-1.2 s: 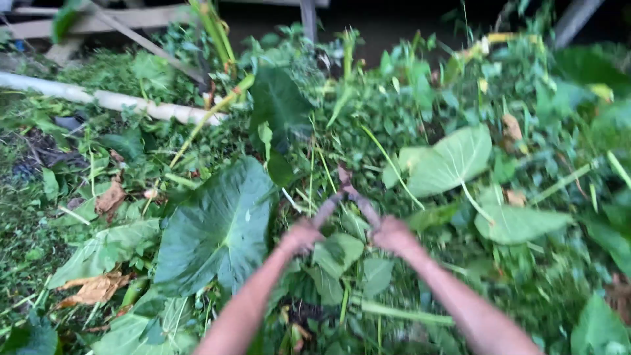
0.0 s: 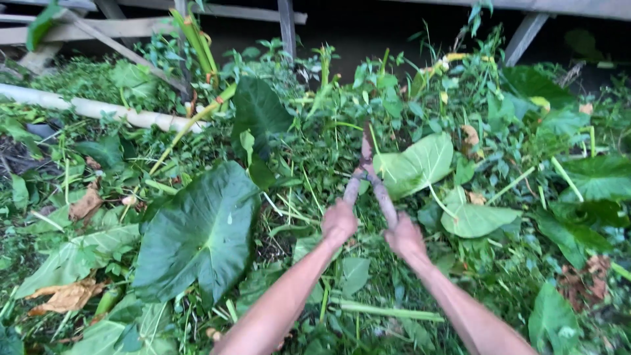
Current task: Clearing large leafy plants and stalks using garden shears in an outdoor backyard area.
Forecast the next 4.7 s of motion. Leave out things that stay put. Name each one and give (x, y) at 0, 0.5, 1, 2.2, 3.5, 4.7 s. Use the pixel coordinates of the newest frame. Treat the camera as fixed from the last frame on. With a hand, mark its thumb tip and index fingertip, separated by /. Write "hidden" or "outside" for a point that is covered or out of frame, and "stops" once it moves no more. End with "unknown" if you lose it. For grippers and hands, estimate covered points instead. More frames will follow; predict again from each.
long-handled garden shears: (366, 166) (347, 185) (346, 179) (343, 211) (377, 236) (376, 195)
left hand: (347, 215)/(339, 203) (310, 227)/(306, 218) (317, 220)/(309, 216) (312, 253)/(309, 249) (354, 297)/(347, 295) (338, 238)/(333, 227)
right hand: (389, 230)/(399, 216) (399, 237)/(405, 219) (394, 226)/(401, 210) (392, 252)/(397, 247) (407, 312)/(414, 304) (414, 247)/(421, 247)

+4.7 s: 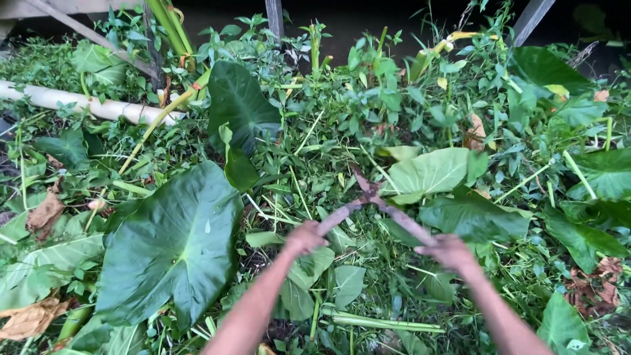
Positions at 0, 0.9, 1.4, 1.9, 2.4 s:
long-handled garden shears: (370, 196) (495, 300) (417, 260) (354, 229) (364, 190)
cut taro leaf with dark top and pale underside: (475, 217) (527, 253) (452, 222) (422, 198) (426, 213)
left hand: (331, 246)/(326, 232) (429, 336)/(422, 317) (356, 297)/(353, 280) (312, 275)/(305, 263) (335, 255)/(319, 243)
right hand: (412, 251)/(420, 250) outside (499, 343)/(521, 334) (427, 263)/(444, 253) (437, 212)/(449, 201)

